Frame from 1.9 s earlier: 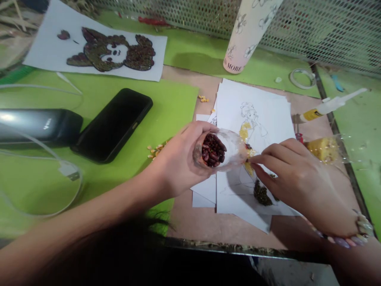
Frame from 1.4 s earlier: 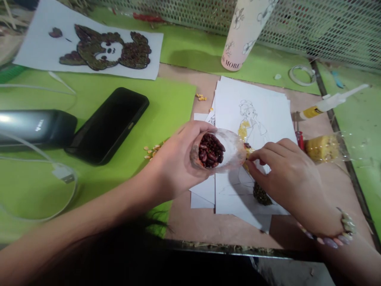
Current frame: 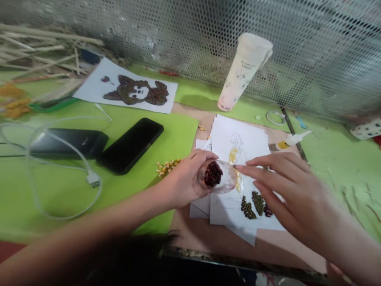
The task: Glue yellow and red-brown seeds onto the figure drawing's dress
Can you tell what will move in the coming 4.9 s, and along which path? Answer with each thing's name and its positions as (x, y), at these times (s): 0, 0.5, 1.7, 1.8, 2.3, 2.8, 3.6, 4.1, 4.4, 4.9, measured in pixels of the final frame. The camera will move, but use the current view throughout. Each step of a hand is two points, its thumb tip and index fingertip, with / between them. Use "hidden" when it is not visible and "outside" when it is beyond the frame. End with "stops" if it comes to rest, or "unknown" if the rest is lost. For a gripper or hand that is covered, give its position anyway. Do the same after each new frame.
clear plastic cup of red beans: (217, 176) (210, 176) (208, 177) (208, 176) (207, 160) stops
left hand: (216, 189)/(218, 162) (208, 187)/(216, 167) (211, 187)/(217, 164) (212, 188)/(216, 163) (205, 173)/(205, 150) stops
right hand: (258, 182)/(239, 170) (223, 173)/(221, 179) (214, 170)/(214, 175) (216, 170)/(216, 177) (241, 178)/(239, 182) (235, 176)/(235, 180) stops

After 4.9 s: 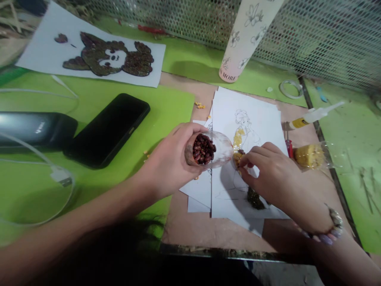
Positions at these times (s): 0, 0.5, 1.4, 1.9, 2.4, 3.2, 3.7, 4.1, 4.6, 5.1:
right hand: (242, 165)/(243, 169) (243, 164)/(243, 167) (249, 163)/(251, 167) (250, 172)/(249, 178) (251, 166)/(249, 172) (245, 164)/(248, 169) (251, 164)/(250, 169) (246, 164)/(246, 168) (246, 164)/(247, 168) (250, 164)/(247, 166)

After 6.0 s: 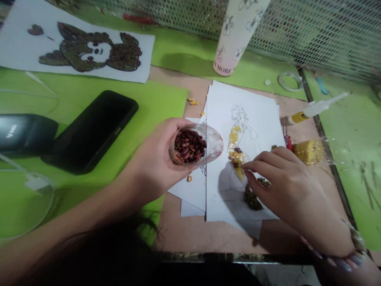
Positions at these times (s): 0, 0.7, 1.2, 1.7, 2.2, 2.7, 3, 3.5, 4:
left hand: (200, 163)/(195, 131) (204, 162)/(199, 130) (206, 162)/(201, 132) (203, 163)/(198, 132) (201, 164)/(197, 131) (205, 162)/(197, 131) (210, 161)/(200, 132) (204, 162)/(194, 131) (203, 163)/(194, 130)

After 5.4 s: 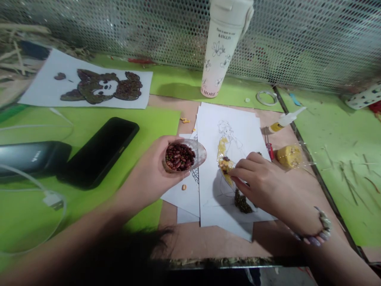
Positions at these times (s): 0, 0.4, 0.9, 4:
clear plastic cup of red beans: (183, 156) (183, 157) (183, 157) (161, 125)
left hand: (192, 170)/(183, 144) (192, 170)/(184, 145) (192, 170)/(184, 144) (186, 148)/(167, 117)

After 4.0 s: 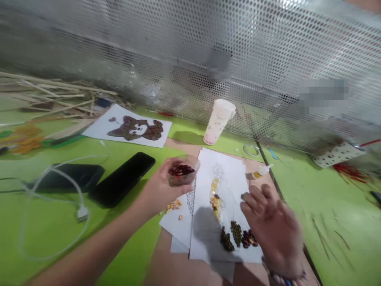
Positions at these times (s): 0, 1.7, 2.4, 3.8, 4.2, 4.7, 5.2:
clear plastic cup of red beans: (182, 171) (180, 170) (191, 181) (191, 181) (194, 183) (198, 176) (194, 178)
glue bottle with yellow label: (261, 171) (261, 171) (261, 171) (261, 171) (261, 171) (261, 171) (278, 166)
left hand: (194, 186)/(185, 166) (189, 183)/(180, 166) (200, 193)/(194, 176) (200, 193)/(194, 175) (204, 198)/(196, 177) (208, 192)/(196, 170) (203, 193)/(195, 174)
right hand: (285, 208)/(272, 203) (286, 245)/(277, 235) (266, 207)/(276, 190) (266, 197)/(282, 180) (269, 199)/(281, 183) (284, 184)/(288, 176) (272, 168)/(272, 170)

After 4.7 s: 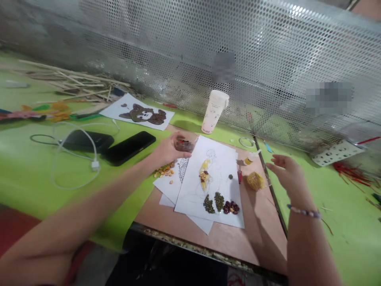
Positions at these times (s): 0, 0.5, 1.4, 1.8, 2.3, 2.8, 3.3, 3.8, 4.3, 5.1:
clear plastic cup of red beans: (185, 143) (182, 146) (188, 152) stops
glue bottle with yellow label: (251, 158) (264, 149) (228, 170) (231, 176) (224, 175) stops
right hand: (263, 161)/(270, 156) (255, 148)/(257, 151) (218, 164)/(220, 162) (219, 170)/(220, 167) (210, 170)/(212, 167) (211, 169)/(212, 167) (209, 167)/(210, 167) (209, 166)/(211, 166) (211, 164)/(214, 164) (209, 168)/(212, 167)

